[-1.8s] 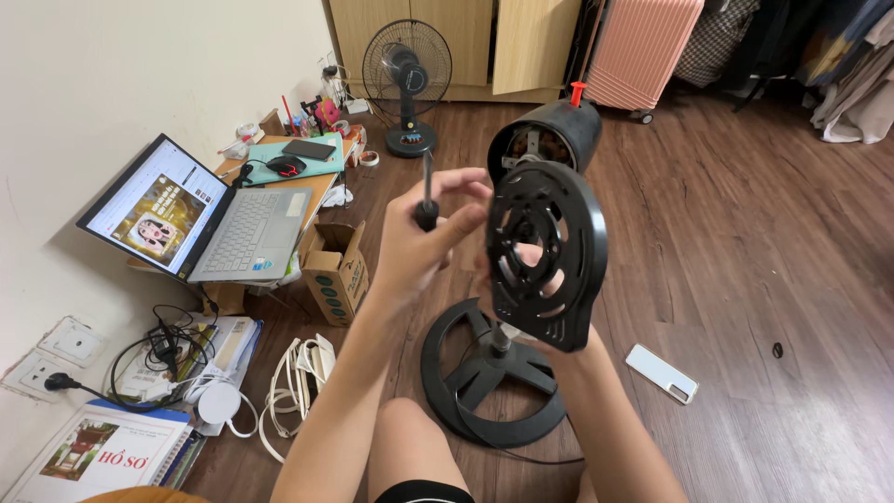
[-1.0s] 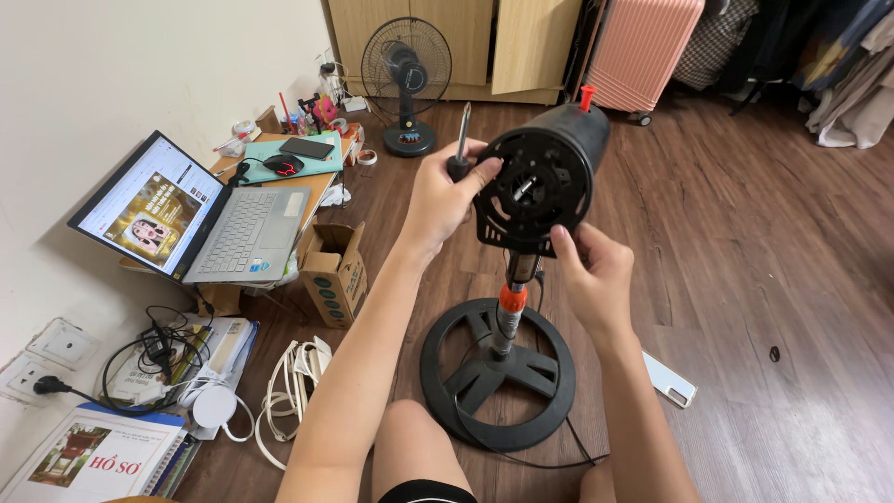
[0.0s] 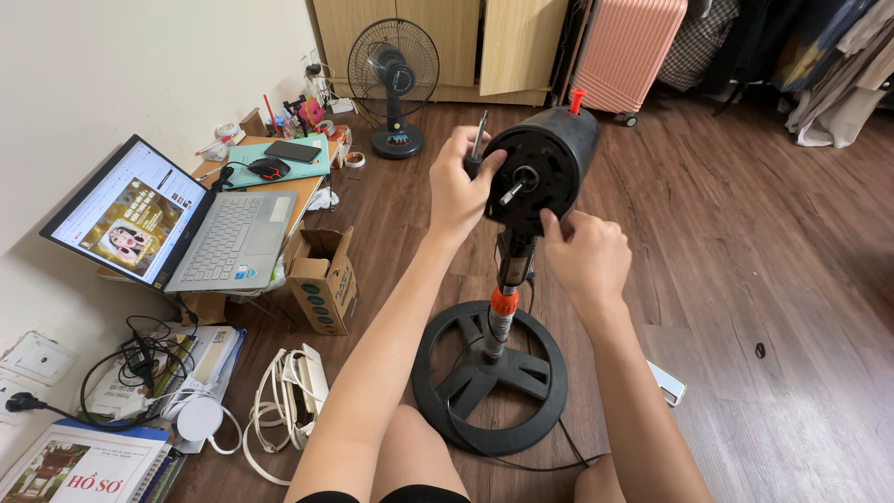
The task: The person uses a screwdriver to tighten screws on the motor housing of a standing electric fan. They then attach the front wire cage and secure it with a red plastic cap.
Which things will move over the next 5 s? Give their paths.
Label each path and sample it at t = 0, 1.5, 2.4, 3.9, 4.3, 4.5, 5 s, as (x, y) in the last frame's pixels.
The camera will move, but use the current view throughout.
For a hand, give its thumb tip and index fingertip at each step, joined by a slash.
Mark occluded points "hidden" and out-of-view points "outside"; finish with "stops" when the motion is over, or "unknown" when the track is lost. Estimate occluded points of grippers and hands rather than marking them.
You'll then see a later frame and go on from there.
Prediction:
black-handled screwdriver: (474, 156) (513, 179) (503, 186) (510, 200) (494, 212) (472, 240) (487, 270)
round black motor cover plate: (529, 179) (569, 172) (565, 170) (565, 175) stops
crumpled white tissue: hidden hidden hidden (608, 295) (588, 312) (579, 320) (570, 327)
left hand: (503, 151)/(485, 141) (537, 165)/(523, 172) (531, 171)/(520, 204) (531, 178)/(516, 174) (515, 187)/(500, 183) (493, 212)/(494, 222) (508, 261)/(497, 276)
right hand: (543, 216)/(564, 241) (589, 199)/(596, 217) (586, 193)/(588, 217) (616, 242)/(594, 243) (578, 284)/(566, 270) (562, 285)/(545, 264) (559, 274)/(537, 267)

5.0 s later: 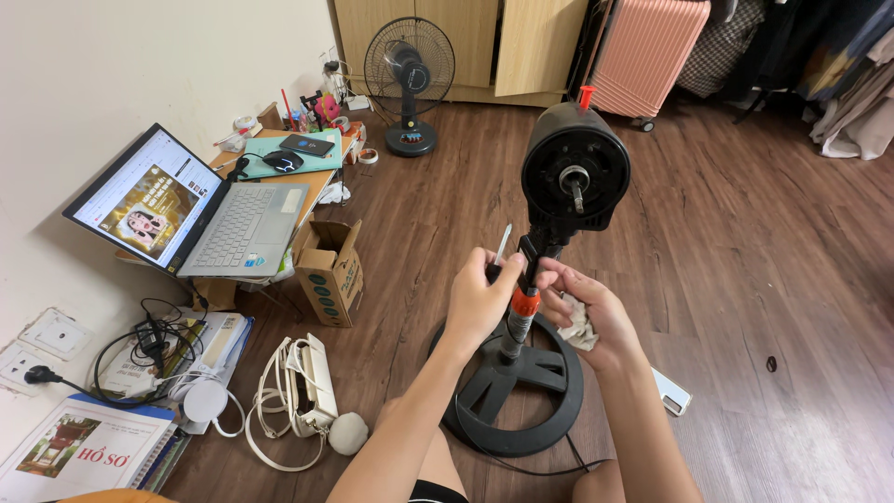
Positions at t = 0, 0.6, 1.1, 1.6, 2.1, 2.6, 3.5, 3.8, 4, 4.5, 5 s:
black-handled screwdriver: (496, 264) (520, 288) (518, 284) (528, 269) (527, 262) (518, 219) (528, 212) (533, 206) (529, 204) (528, 189) (535, 177)
crumpled white tissue: (577, 324) (576, 318) (576, 307) (561, 292) (559, 290) (543, 255) (548, 260) (546, 260) (558, 285) hidden hidden
left hand: (517, 256)/(505, 270) (526, 289)/(527, 298) (526, 290)/(516, 283) (535, 276)/(530, 234) (534, 268)/(547, 223) (518, 230)/(538, 180) (530, 223)/(548, 182) (532, 217)/(548, 181) (527, 212)/(540, 179) (527, 201)/(517, 202) (521, 210)/(521, 207)
right hand: (568, 271)/(545, 263) (567, 257)/(538, 260) (556, 249)/(536, 264) (565, 223)/(541, 235) (563, 218)/(542, 238) (549, 184)/(544, 208) (558, 186)/(552, 216) (559, 190)/(552, 216) (574, 218)/(556, 222) (566, 199)/(588, 189) (562, 193)/(585, 177)

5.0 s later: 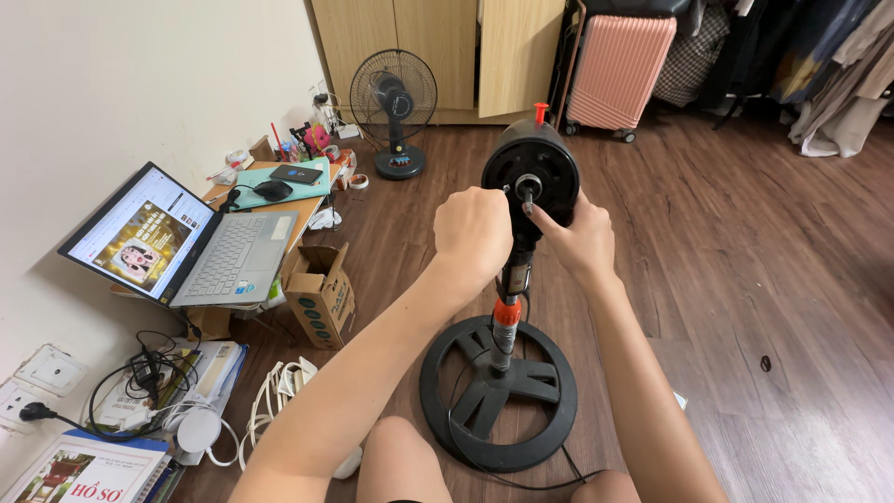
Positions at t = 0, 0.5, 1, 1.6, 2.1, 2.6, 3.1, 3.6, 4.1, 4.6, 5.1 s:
left hand: (489, 227)/(490, 225) (484, 220)/(485, 219) (499, 224)/(493, 221) (496, 215)/(488, 218) (492, 210)/(489, 203) (488, 203)/(485, 198) (485, 190)/(471, 209) (499, 204)/(493, 190) (501, 215)/(511, 194) (499, 186)/(490, 209) (502, 195)/(489, 191)
right hand: (528, 209)/(551, 193) (529, 204)/(557, 183) (529, 206)/(557, 183) (532, 205)/(559, 188) (532, 199)/(555, 183) (533, 200)/(552, 185) (534, 200)/(553, 187) (532, 198)/(553, 192) (539, 198)/(557, 192) (525, 149)/(548, 113) (526, 152)/(548, 118)

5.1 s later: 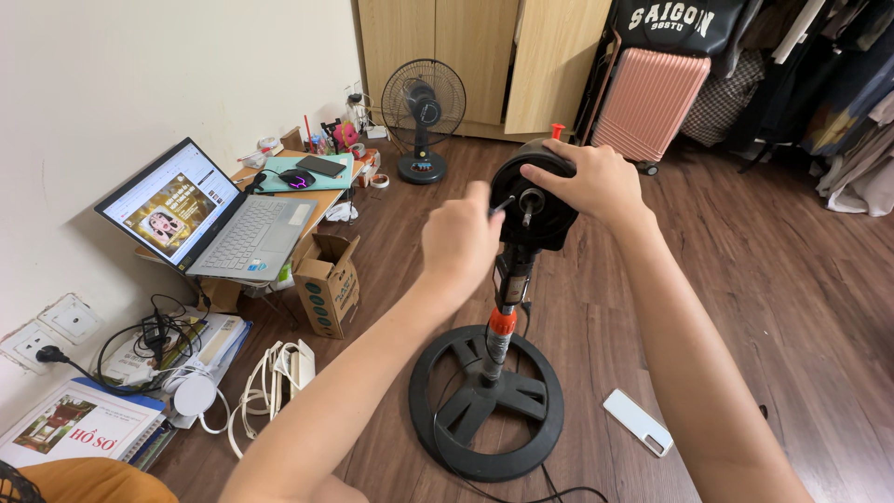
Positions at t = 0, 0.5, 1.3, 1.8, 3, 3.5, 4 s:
black-handled screwdriver: (496, 210) (501, 206) (481, 230) (480, 227) (480, 230) (492, 216) (485, 220)
left hand: (495, 214)/(483, 210) (493, 226)/(489, 223) (480, 239)/(477, 229) (480, 237)/(477, 226) (493, 218)/(495, 237) (481, 231)/(475, 233) (483, 220)/(486, 230)

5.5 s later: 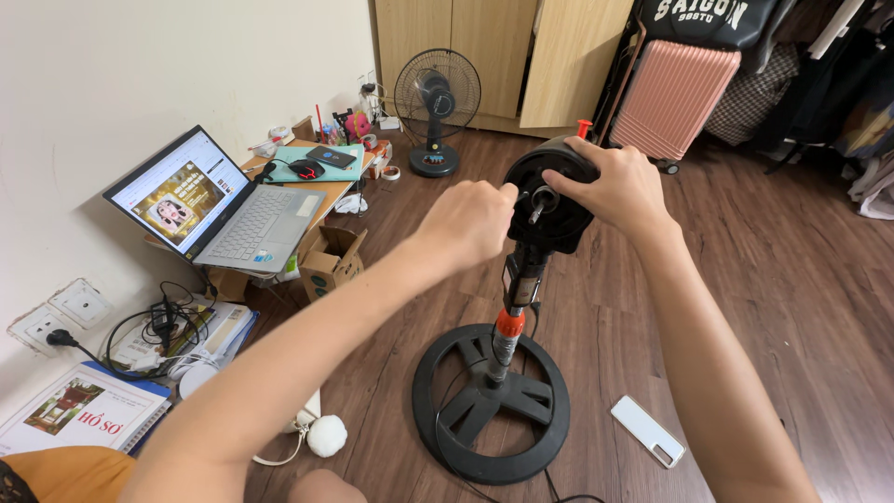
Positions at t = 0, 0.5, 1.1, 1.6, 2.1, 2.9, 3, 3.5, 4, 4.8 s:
black-handled screwdriver: hidden (507, 208) (494, 210) (494, 238) (508, 231) (524, 260) (521, 260) (508, 270) (563, 286) (581, 262)
crumpled white tissue: hidden hidden hidden hidden hidden hidden hidden hidden (717, 349) (737, 355)
left hand: (503, 215)/(496, 212) (496, 205)/(483, 218) (501, 213)/(489, 234) (493, 225)/(507, 244) (515, 233)/(498, 254) (529, 247)/(536, 269) (531, 257)/(521, 280) (515, 265)/(510, 285) (561, 287)/(577, 302) (583, 257)/(595, 274)
right hand: (546, 178)/(571, 143) (545, 183)/(569, 144) (553, 156)/(576, 105) (558, 184)/(576, 122) (571, 196)/(592, 135) (580, 208)/(599, 150) (580, 207)/(600, 149) (690, 228)/(672, 237) (671, 280)/(628, 267) (684, 276)/(636, 259)

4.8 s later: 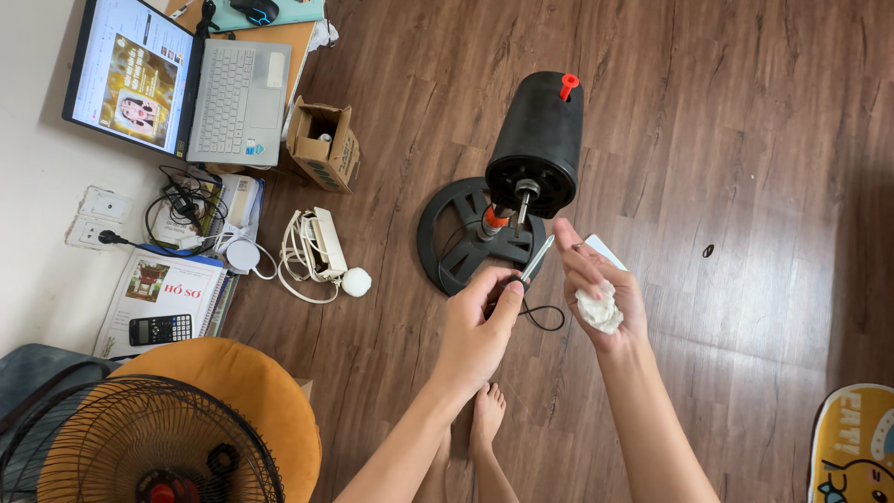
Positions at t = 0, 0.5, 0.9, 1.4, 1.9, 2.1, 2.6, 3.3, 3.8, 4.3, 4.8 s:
black-handled screwdriver: (520, 281) (523, 287) (522, 288) (538, 259) (536, 243) (537, 239) (535, 253) (529, 241) stops
crumpled white tissue: (599, 307) (593, 313) (594, 307) (566, 278) (567, 262) (567, 260) hidden hidden hidden hidden hidden
left hand: (520, 285)/(528, 285) (531, 290)/(527, 290) (526, 291)/(522, 293) (543, 260)/(544, 260) (540, 241)/(546, 249) (538, 239)/(544, 249) (531, 246)/(540, 248) (529, 249)/(525, 248) (517, 251)/(534, 249) (517, 256)/(544, 247) (521, 241)/(531, 250)
right hand: (588, 256)/(566, 222) (583, 244)/(567, 251) (567, 247)/(554, 255) (559, 215)/(544, 221) (554, 204)/(541, 210) (552, 202)/(541, 210) (544, 146)/(558, 104) (527, 151)/(533, 115) stops

